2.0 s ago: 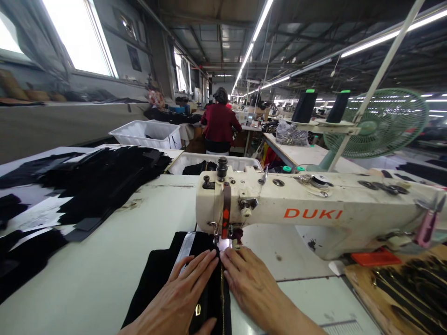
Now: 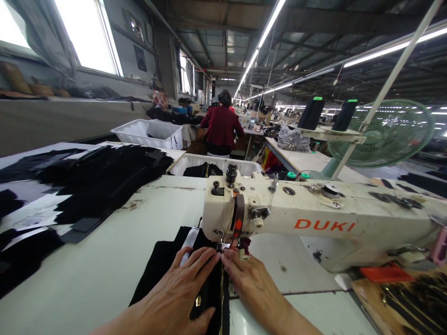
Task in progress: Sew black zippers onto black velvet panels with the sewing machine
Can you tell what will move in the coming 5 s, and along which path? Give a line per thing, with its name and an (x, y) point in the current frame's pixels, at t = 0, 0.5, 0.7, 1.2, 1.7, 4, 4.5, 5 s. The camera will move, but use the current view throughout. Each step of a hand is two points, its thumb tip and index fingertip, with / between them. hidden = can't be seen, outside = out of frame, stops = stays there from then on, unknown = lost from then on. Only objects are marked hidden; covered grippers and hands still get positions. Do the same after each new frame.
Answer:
black velvet panel with leather trim and white label: (177, 284) (178, 282) (178, 284) (161, 325) (164, 319) outside (178, 289) (176, 276)
black zipper with gold teeth: (223, 292) (224, 291) (225, 296) outside (282, 297) (219, 333) (223, 296) (222, 283)
left hand: (205, 308)/(221, 258) (202, 302)/(222, 257) (206, 313)/(223, 266) outside outside outside unknown
right hand: (232, 272)/(218, 255) (235, 268)/(218, 254) (239, 277)/(219, 261) outside (290, 311)/(271, 305) (250, 309)/(222, 291) (236, 278)/(215, 261) (233, 269)/(228, 266)

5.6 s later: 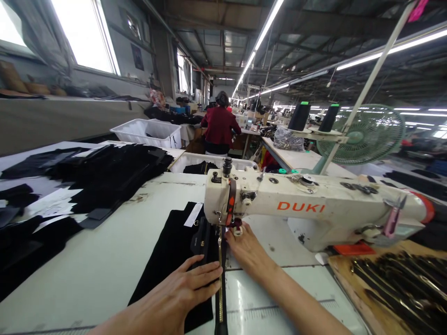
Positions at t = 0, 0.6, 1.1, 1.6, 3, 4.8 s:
black velvet panel with leather trim and white label: (178, 259) (183, 255) (180, 258) (180, 249) (189, 216) hidden
black zipper with gold teeth: (221, 268) (224, 266) (221, 270) (221, 259) (220, 227) hidden
left hand: outside/(230, 284) outside/(233, 289) outside/(232, 288) (218, 334)/(229, 281) (212, 278)/(222, 241) (135, 184)/(132, 180)
right hand: (233, 240)/(224, 238) (230, 233)/(230, 234) (226, 224)/(228, 221) (231, 251)/(219, 240) (232, 253)/(218, 238) unknown

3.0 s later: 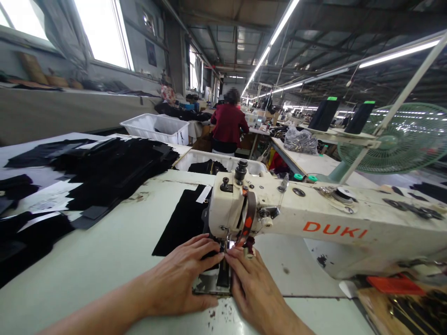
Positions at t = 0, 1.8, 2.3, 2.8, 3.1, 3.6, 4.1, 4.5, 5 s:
black velvet panel with leather trim and white label: (190, 225) hidden hidden (269, 312) (270, 313) (269, 310) (268, 302) (265, 297) (265, 297)
black zipper with gold teeth: (226, 240) hidden hidden (222, 302) (221, 302) (222, 302) (222, 296) stops
plain black velvet panel: hidden (117, 168) (103, 173) (138, 242) (172, 307) (176, 297) (176, 291) (176, 287) (176, 286)
left hand: (213, 307)/(227, 258) (135, 182)/(132, 177) (119, 191)/(114, 192) unknown

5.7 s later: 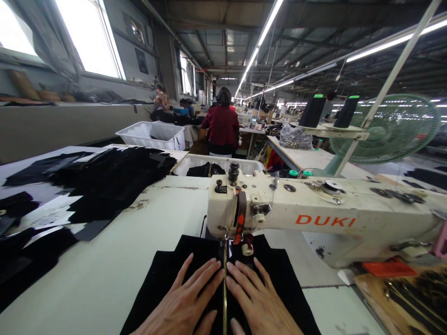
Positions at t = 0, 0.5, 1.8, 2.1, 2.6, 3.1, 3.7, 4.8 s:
black velvet panel with leather trim and white label: (267, 290) (267, 279) (274, 304) (282, 300) (276, 305) (279, 306) (279, 310) (279, 313)
black zipper with gold teeth: (225, 288) (227, 278) (228, 299) (234, 292) (229, 299) (230, 304) (229, 307) (227, 308)
plain black velvet panel: (181, 286) (184, 276) (173, 307) (166, 310) (167, 309) (167, 306) (168, 307) (169, 309)
left hand: (206, 305)/(228, 275) (212, 292)/(230, 265) outside outside/(209, 331) outside outside outside outside
right hand: (248, 316)/(223, 280) (246, 297)/(224, 264) outside (255, 329)/(236, 334) outside outside outside outside

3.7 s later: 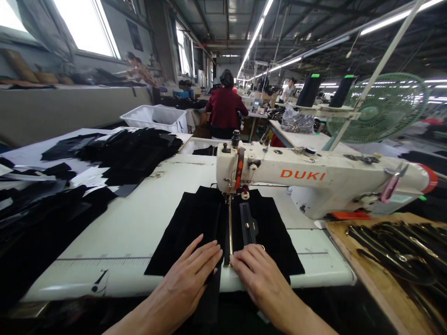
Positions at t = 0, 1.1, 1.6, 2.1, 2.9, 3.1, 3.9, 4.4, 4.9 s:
black velvet panel with leather trim and white label: (264, 233) (264, 235) (262, 226) (260, 218) (257, 202) (257, 201) (256, 200) (258, 202) (255, 198)
black zipper with gold teeth: (230, 232) (229, 233) (229, 223) (229, 215) (229, 197) stops
plain black velvet panel: (190, 229) (190, 232) (194, 220) (197, 210) (200, 192) stops
right hand: (239, 271)/(226, 264) (232, 263)/(228, 269) unknown

